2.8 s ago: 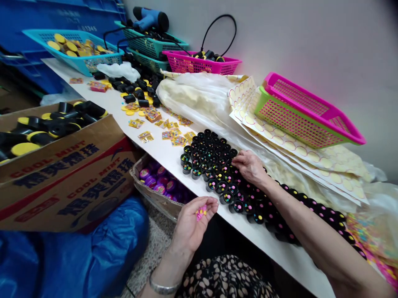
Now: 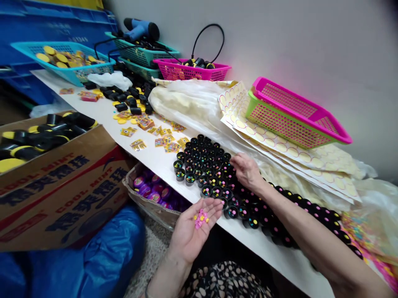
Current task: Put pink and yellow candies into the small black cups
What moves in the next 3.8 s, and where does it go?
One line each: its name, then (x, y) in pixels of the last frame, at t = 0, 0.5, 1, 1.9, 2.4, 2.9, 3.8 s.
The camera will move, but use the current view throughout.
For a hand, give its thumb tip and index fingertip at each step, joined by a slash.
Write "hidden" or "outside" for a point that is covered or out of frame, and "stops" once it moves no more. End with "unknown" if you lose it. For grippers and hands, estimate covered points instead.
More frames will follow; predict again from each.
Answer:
handful of pink and yellow candies: (201, 219) (200, 218) (202, 219) (205, 229) (204, 226) (200, 222) (200, 218)
left hand: (206, 202)/(213, 200) (205, 202)/(210, 200) (206, 203)/(212, 201) (200, 202)/(215, 204) (211, 208)/(215, 205) (204, 202)/(214, 205) (206, 202)/(211, 203)
right hand: (233, 162)/(229, 165) (231, 161)/(230, 165) (230, 162)/(230, 166) (209, 221)/(209, 221) (215, 211)/(215, 215) (231, 173)/(227, 175) (231, 162)/(230, 166)

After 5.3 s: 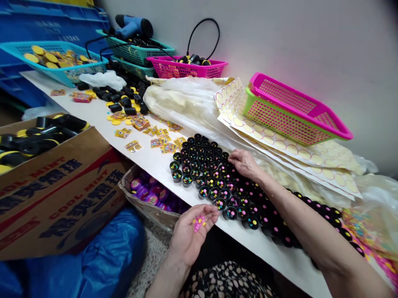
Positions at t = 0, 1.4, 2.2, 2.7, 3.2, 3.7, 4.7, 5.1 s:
left hand: (205, 207)/(210, 208) (207, 207)/(211, 207) (204, 209)/(209, 211) (205, 209)/(210, 211) (205, 209)/(210, 211) (205, 211)/(209, 212) (189, 200)/(209, 197) (203, 203)/(207, 200)
right hand: (229, 160)/(228, 164) (228, 164)/(227, 165) (231, 164)/(227, 165) (234, 163)/(232, 168) (236, 166)/(233, 171) (233, 162)/(230, 167) (200, 225)/(200, 226) (207, 211)/(207, 213)

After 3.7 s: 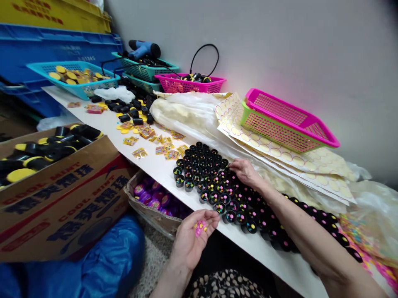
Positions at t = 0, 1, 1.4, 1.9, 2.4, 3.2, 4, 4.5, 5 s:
handful of pink and yellow candies: (201, 228) (203, 230) (204, 224) (201, 228) (199, 230) (205, 223) (190, 219) (192, 219) (194, 220)
left hand: (206, 213)/(210, 214) (191, 202)/(210, 199) (204, 205)/(208, 202) (207, 209)/(208, 210) (206, 212)/(208, 212) (205, 205)/(207, 204) (193, 205)/(194, 206) (194, 206)/(196, 206) (196, 207)/(198, 207)
right hand: (232, 168)/(229, 173) (201, 225)/(201, 226) (208, 213)/(208, 215) (211, 217)/(204, 222) (208, 217)/(202, 218) (215, 201)/(209, 199) (229, 170)/(228, 173) (229, 169)/(228, 174) (232, 170)/(229, 174)

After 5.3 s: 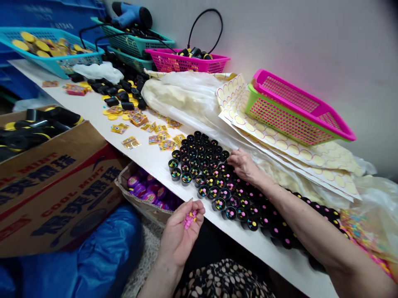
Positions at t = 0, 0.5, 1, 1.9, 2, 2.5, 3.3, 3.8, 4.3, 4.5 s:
handful of pink and yellow candies: (190, 219) (188, 221) (190, 221) (203, 225) (202, 227) (199, 216) (202, 209) (203, 211) (194, 215) (193, 214)
left hand: (193, 204)/(194, 205) (192, 206)/(193, 206) (192, 205)/(194, 206) (203, 202)/(213, 200) (206, 206)/(212, 203) (199, 195)/(210, 194) (207, 193)/(211, 184) (207, 195)/(213, 187) (200, 200)/(203, 196) (199, 200)/(203, 196)
right hand: (231, 161)/(230, 168) (229, 164)/(227, 166) (231, 158)/(228, 162) (214, 206)/(211, 209) (213, 205)/(211, 210) (214, 193)/(210, 196) (216, 183)/(214, 187) (217, 189)/(211, 191) (227, 153)/(226, 156) (226, 153)/(225, 155)

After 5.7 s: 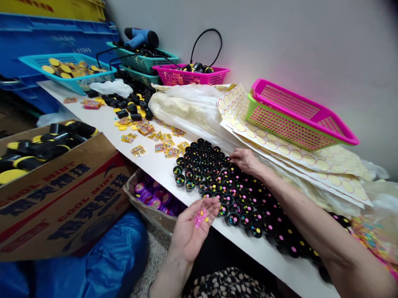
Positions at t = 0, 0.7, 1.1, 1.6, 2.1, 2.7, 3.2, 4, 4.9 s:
handful of pink and yellow candies: (201, 219) (202, 220) (201, 221) (200, 228) (201, 225) (201, 220) (200, 219) (199, 223) (207, 232)
left hand: (205, 202)/(210, 199) (187, 195)/(209, 193) (195, 198)/(210, 198) (198, 203)/(211, 204) (197, 204)/(210, 200) (198, 196)/(212, 193) (201, 200)/(212, 197) (198, 200)/(210, 198) (196, 203)/(213, 203)
right hand: (231, 159)/(230, 161) (213, 223)/(208, 225) (215, 217)/(208, 214) (219, 213)/(211, 212) (216, 213)/(212, 213) (220, 198)/(217, 202) (223, 160)/(224, 165) (225, 159)/(225, 164) (215, 225)/(215, 222)

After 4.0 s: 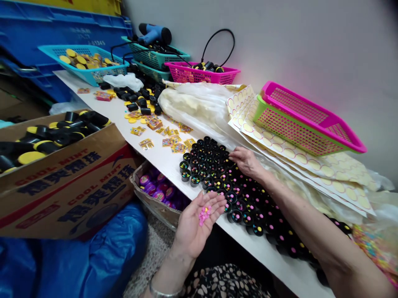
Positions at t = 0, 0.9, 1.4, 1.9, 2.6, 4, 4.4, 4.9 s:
handful of pink and yellow candies: (204, 215) (212, 223) (207, 218) (205, 215) (210, 226) stops
left hand: (204, 194)/(216, 193) (202, 196)/(219, 197) (204, 195)/(217, 193) (203, 194)/(216, 192) (195, 198)/(218, 199) (193, 196)/(214, 196) (190, 196)/(213, 195) (196, 196)/(216, 196)
right hand: (231, 157)/(230, 162) (219, 218)/(218, 216) (224, 166)/(224, 171) (224, 169)/(225, 172) (217, 219)/(212, 218) (222, 206)/(212, 205) (216, 221)/(206, 218) (223, 208)/(215, 208)

